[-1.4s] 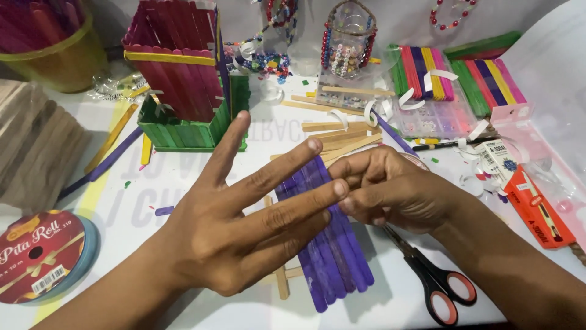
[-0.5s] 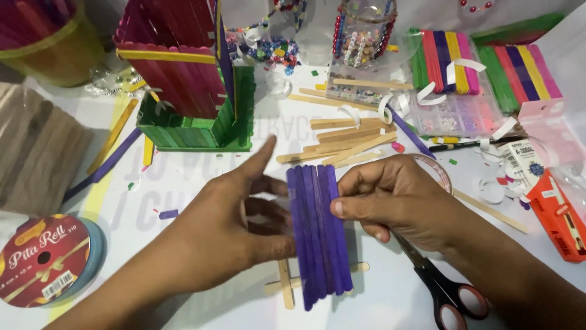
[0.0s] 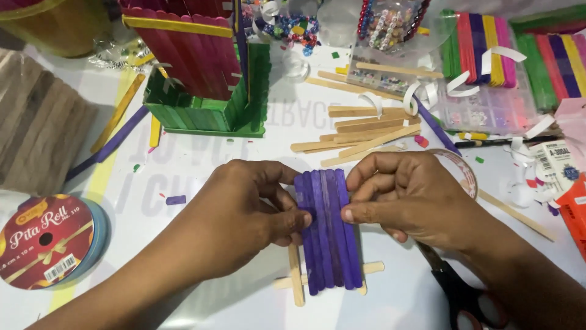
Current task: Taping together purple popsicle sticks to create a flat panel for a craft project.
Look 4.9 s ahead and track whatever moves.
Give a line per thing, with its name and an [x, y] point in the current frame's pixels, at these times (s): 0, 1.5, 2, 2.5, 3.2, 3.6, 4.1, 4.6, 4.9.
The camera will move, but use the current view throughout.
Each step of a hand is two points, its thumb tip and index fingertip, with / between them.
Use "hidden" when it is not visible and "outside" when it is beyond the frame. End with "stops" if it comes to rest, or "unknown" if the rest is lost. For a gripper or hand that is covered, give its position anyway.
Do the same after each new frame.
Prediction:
purple popsicle stick panel: [329, 230] [324, 244] [325, 245] [321, 240] [326, 242] [327, 239] [321, 241] stops
left hand: [310, 218]/[308, 210] [300, 232]/[292, 233] [302, 233]/[294, 234] [285, 261]/[284, 152] [298, 229]/[314, 160] [299, 239]/[314, 161] [285, 216]/[283, 152] [304, 249]/[300, 171] [313, 256]/[302, 183]
right hand: [344, 214]/[351, 196] [342, 230]/[350, 222] [339, 231]/[347, 222] [370, 262]/[343, 173] [340, 252]/[332, 174] [348, 291]/[329, 174] [349, 289]/[333, 177] [347, 296]/[331, 174] [348, 302]/[328, 173]

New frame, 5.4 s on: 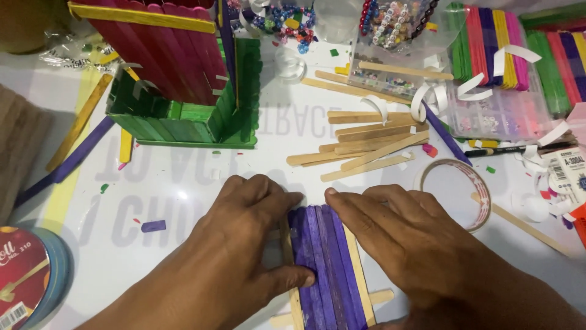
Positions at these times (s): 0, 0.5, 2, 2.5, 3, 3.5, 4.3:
left hand: [309, 283]/[302, 198] [296, 301]/[294, 194] [284, 264]/[299, 190] outside/[313, 200] [326, 293]/[315, 199] [299, 282]/[319, 200] [300, 275]/[313, 193]
right hand: outside/[334, 194] [383, 317]/[344, 207] outside/[346, 197] outside/[336, 204] outside/[333, 202] outside/[333, 197] outside/[333, 199]

